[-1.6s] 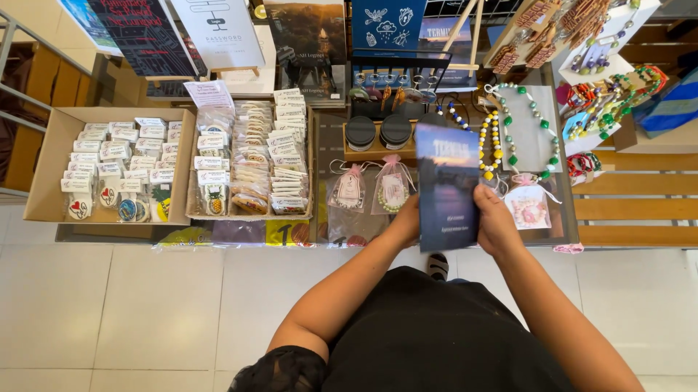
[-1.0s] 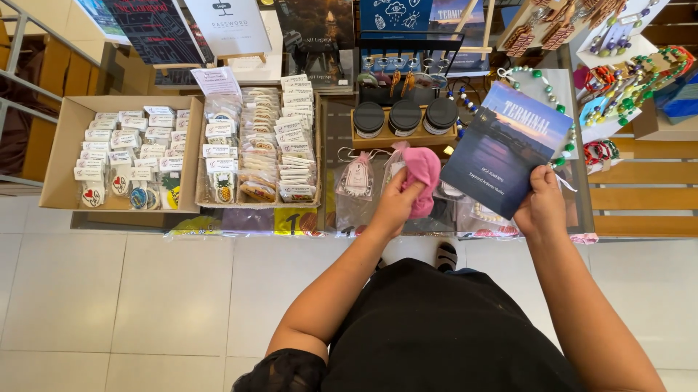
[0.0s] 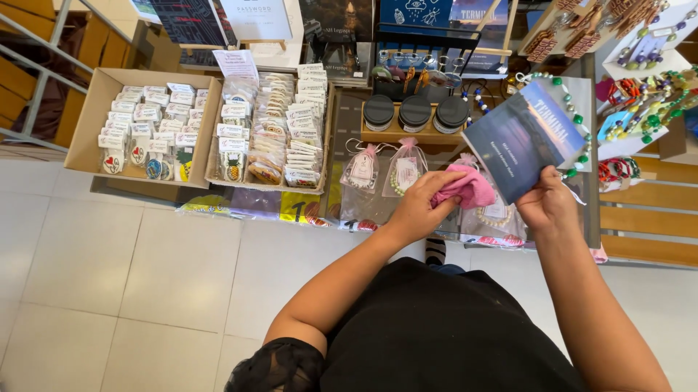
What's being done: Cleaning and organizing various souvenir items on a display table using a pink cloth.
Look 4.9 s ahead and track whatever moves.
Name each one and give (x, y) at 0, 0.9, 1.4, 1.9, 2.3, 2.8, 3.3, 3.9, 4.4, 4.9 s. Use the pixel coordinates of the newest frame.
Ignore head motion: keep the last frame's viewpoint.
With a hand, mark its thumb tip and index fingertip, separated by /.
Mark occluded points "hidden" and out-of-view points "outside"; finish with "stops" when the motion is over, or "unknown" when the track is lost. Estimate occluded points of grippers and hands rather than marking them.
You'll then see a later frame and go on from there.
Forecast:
blue Terminal paperback book: (523, 142) (596, 126) (568, 128) (535, 146) (530, 148) (526, 146) (540, 122) (562, 86) outside outside
pink cloth: (466, 187) (520, 109) (506, 148) (492, 146) (497, 150) (501, 136) (492, 137) (504, 110) outside (476, 0)
left hand: (458, 202)/(464, 174) (519, 116)/(512, 94) (505, 155)/(501, 139) (494, 149)/(485, 139) (501, 153)/(494, 141) (505, 135)/(499, 127) (499, 139)/(490, 128) (510, 111)/(501, 101) outside outside
right hand: (552, 162)/(542, 153) (636, 141)/(621, 133) (605, 134)/(595, 128) (574, 145)/(562, 142) (567, 146)/(555, 144) (562, 148)/(551, 143) (570, 132)/(562, 124) (590, 104)/(594, 92) (587, 6)/outside (540, 7)/outside

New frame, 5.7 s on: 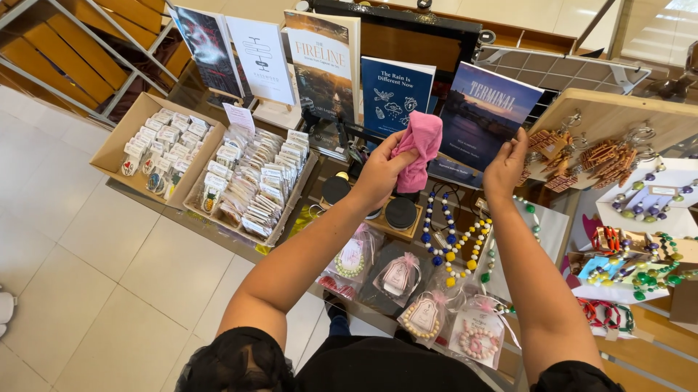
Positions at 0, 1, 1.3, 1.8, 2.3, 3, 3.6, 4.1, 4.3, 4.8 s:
blue Terminal paperback book: (485, 117) (482, 115) (483, 115) (482, 114) (480, 114) (471, 125) stops
pink cloth: (419, 149) (427, 189) (422, 196) (401, 221) (382, 222) (351, 218) (363, 220) (367, 222) (369, 222) (420, 212)
small wooden easel: (468, 158) (468, 158) (468, 158) (468, 158) (468, 158) (437, 175) (433, 172) (433, 171) (432, 170) (452, 162)
left hand: (415, 148)/(419, 133) (424, 191)/(427, 173) (418, 198)/(422, 181) (397, 220)/(401, 206) (378, 222)/(381, 207) (346, 219)/(348, 203) (358, 220)/(362, 204) (362, 222)/(364, 205) (365, 221)/(367, 205) (418, 210)/(421, 195)
right hand: (508, 141)/(520, 125) (485, 166)/(489, 159) (472, 169)/(490, 153) (479, 170)/(484, 162) (476, 169)/(488, 155) (474, 164)/(488, 157) (473, 160)/(484, 156) (476, 160)/(486, 153) (474, 160)/(484, 154) (474, 164)/(481, 159)

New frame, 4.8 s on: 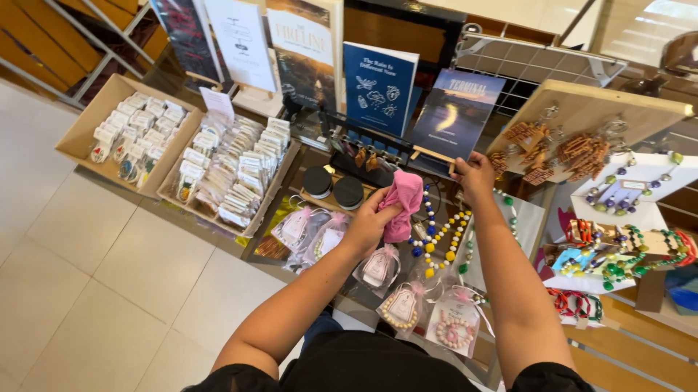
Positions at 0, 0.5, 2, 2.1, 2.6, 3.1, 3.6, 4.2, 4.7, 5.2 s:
blue Terminal paperback book: (456, 115) (461, 106) (509, 66) (526, 72) (498, 218) (425, 271) (409, 280) (439, 317) (460, 276) (478, 278)
pink cloth: (402, 204) (428, 193) (408, 192) (401, 192) (376, 269) (363, 304) (355, 315) (388, 370) (360, 328) (396, 306)
small wooden easel: (435, 155) (438, 148) (457, 136) (464, 142) (447, 265) (389, 318) (381, 325) (428, 284) (424, 269) (431, 284)
left hand: (400, 202)/(405, 187) (426, 189)/(430, 178) (404, 191)/(409, 175) (395, 190)/(401, 176) (384, 246)/(390, 244) (382, 292)/(391, 283) (373, 299)/(383, 281) (404, 332)/(397, 316) (388, 319)/(406, 292) (410, 275)/(411, 268)
right hand: (459, 158)/(466, 153) (459, 154)/(465, 151) (486, 146)/(494, 143) (498, 153)/(507, 149) (490, 283)/(501, 277) (433, 327)/(445, 319) (437, 307)/(435, 297) (457, 293)/(455, 281) (469, 289)/(463, 277) (479, 289)/(477, 277)

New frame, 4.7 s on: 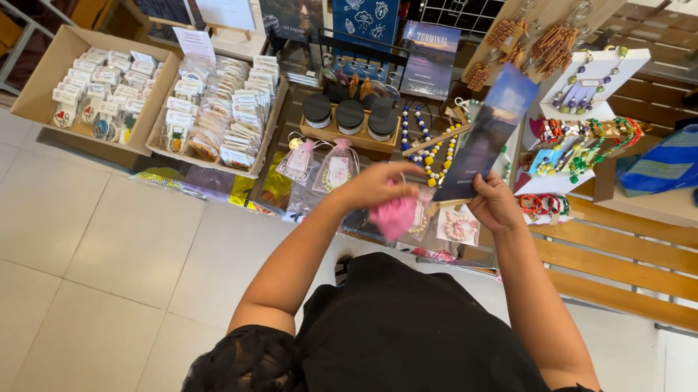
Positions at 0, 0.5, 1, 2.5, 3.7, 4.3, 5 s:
blue Terminal paperback book: (487, 136) (498, 134) (503, 128) (490, 173) (460, 185) stops
pink cloth: (394, 217) (417, 202) (416, 209) (395, 203) (405, 226) (441, 193) (441, 194)
small wooden easel: (445, 152) (453, 159) (455, 160) (435, 138) (472, 176) (460, 156) (462, 157)
left hand: (421, 199)/(429, 179) (427, 169)/(425, 166) (429, 176)/(429, 170) (397, 171)/(404, 173) (422, 196)/(424, 192) (457, 152)/(460, 136) (460, 153)/(461, 143)
right hand: (477, 177)/(471, 168) (486, 175)/(482, 166) (488, 175)/(483, 162) (493, 202)/(492, 195) (513, 149)/(507, 145) (467, 158)/(468, 148) (477, 155)/(473, 154)

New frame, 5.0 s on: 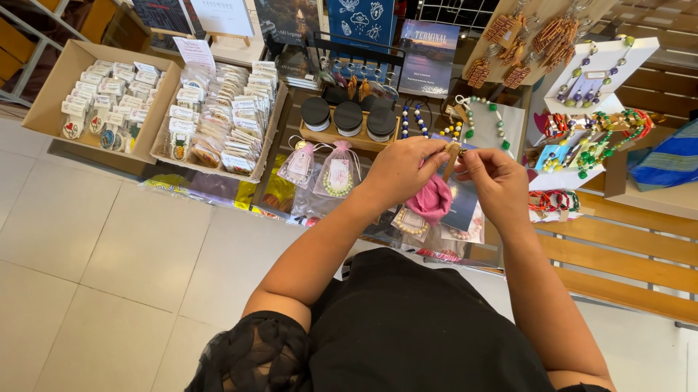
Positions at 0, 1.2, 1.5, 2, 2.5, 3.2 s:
pink cloth: (430, 198) (436, 196) (438, 196) (428, 195) (396, 183) (377, 179)
small wooden easel: (452, 159) (454, 156) (457, 155) (442, 156) (411, 146) (400, 146)
left hand: (447, 157)/(449, 146) (446, 158)/(445, 145) (446, 158)/(448, 144) (431, 159)/(433, 145) (399, 146)/(397, 132) (384, 143)/(386, 131)
right hand: (468, 157)/(464, 155) (470, 165)/(472, 145) (467, 161)/(465, 148) (457, 154)/(448, 158) (417, 176)/(418, 172) (409, 162)/(398, 157)

